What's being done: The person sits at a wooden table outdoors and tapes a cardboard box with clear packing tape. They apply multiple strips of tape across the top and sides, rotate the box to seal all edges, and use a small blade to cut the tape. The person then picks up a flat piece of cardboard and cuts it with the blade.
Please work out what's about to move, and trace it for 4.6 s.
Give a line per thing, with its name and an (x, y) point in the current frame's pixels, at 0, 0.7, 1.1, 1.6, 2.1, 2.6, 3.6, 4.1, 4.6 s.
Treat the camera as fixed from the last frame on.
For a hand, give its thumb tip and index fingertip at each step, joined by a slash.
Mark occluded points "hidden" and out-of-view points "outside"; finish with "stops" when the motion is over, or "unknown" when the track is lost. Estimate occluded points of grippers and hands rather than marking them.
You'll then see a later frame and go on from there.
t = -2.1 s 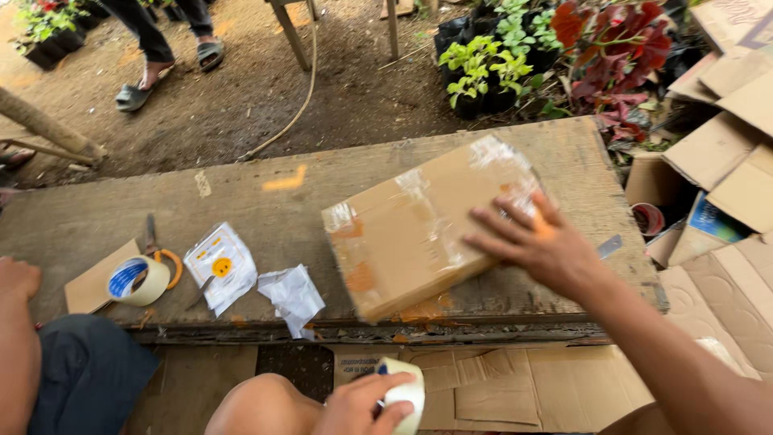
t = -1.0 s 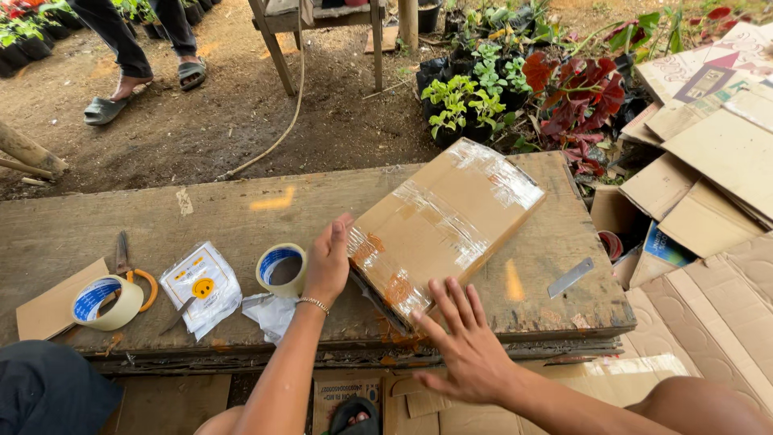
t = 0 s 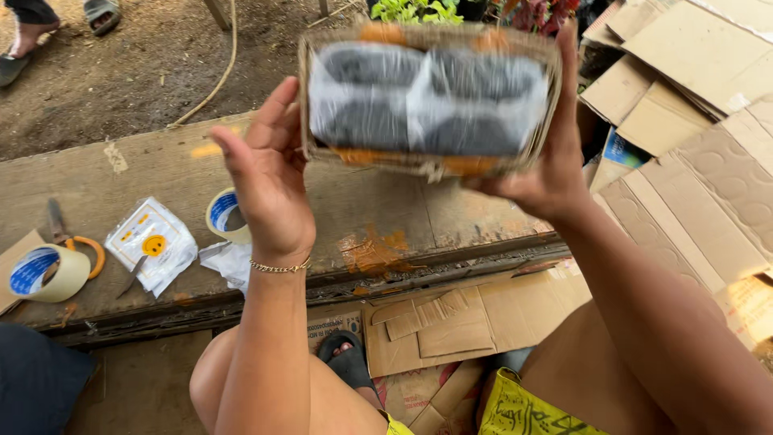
taped brown cardboard box: (429, 106) (439, 110) (470, 160) (405, 51) (400, 70) (410, 133) stops
long flat cardboard strip: (501, 314) (501, 314) (501, 314) (501, 314) (501, 314) (501, 314) (525, 307) (534, 323) (527, 334)
left hand: (213, 137)/(293, 86) (405, 208)/(363, 121) (390, 199)/(404, 162) (393, 146)/(342, 85) (388, 149)/(337, 108) (420, 281)/(423, 276) (384, 333)/(367, 336) (383, 367)/(379, 358) (399, 347)/(368, 339)
right hand: (467, 197)/(569, 32) (452, 199)/(488, 120) (463, 181)/(479, 145) (425, 129)/(456, 73) (432, 137)/(467, 75) (452, 302)/(450, 293) (512, 376)/(483, 330) (490, 386)/(462, 342) (483, 369)/(483, 353)

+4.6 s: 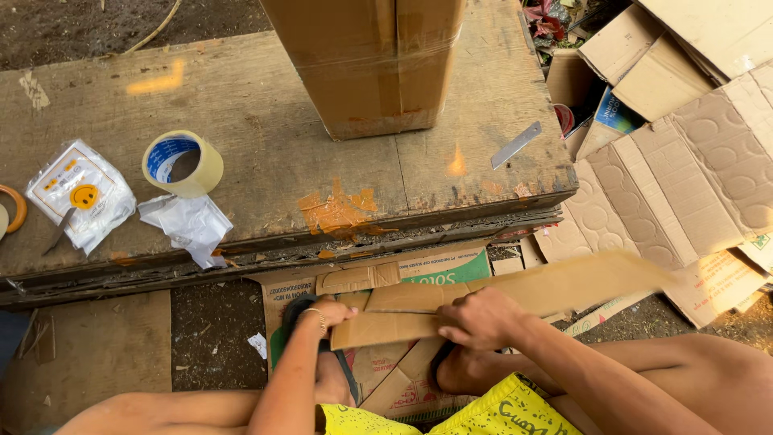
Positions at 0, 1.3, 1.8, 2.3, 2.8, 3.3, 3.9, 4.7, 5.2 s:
long flat cardboard strip: (495, 302) (433, 203) (564, 179) (710, 167) (577, 146) (501, 106) (585, 105) (535, 92) (588, 99)
small metal blade: (516, 145) (677, 113) (677, 66) (678, 8) (700, 4) (648, 76) (529, 104) (521, 106) (568, 90)
left hand: (368, 309)/(337, 301) (239, 209)/(235, 183) (236, 151)/(202, 104) (355, 157)/(344, 132) (303, 167)/(290, 169) (319, 138)/(306, 136) (392, 145)/(410, 78) (410, 134)/(398, 121) (459, 113)/(450, 111)
right hand: (451, 333)/(452, 316) (672, 132)/(669, 137) (657, 105)/(665, 99) (683, 38)/(686, 51) (703, 27)/(706, 42) (694, 73)/(636, 90) (534, 131)/(521, 141) (524, 140)/(519, 167) (552, 125)/(543, 160)

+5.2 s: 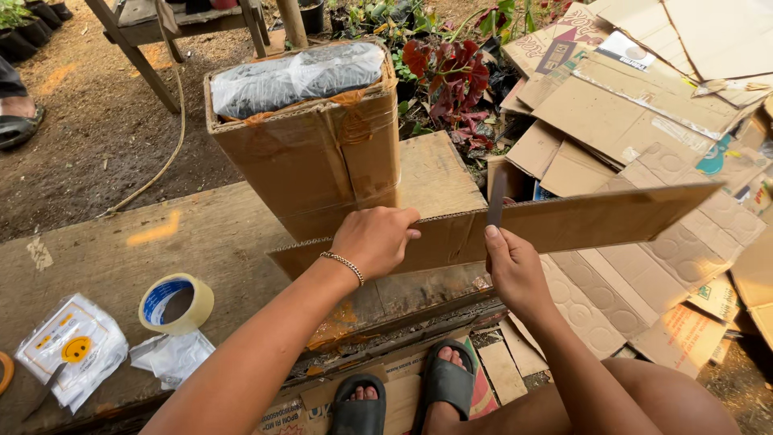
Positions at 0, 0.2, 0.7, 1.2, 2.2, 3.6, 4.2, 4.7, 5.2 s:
small metal blade: (495, 202) (490, 205) (483, 199) (465, 202) (461, 197) (455, 200) (468, 239) (456, 221) (464, 246)
left hand: (413, 232)/(406, 231) (420, 234)/(405, 228) (427, 232)/(408, 231) (428, 232)/(411, 235) (438, 238)/(413, 233) (444, 235)/(419, 235) (449, 231)/(430, 222) (458, 241)/(433, 231) (458, 233)/(434, 222)
right hand: (489, 230)/(490, 258) (489, 231)/(494, 260) (475, 231)/(478, 247) (463, 234)/(474, 248) (459, 230)/(471, 245) (461, 236)/(478, 253) (461, 270)/(474, 282) (469, 245)/(490, 269) (467, 266)/(484, 286)

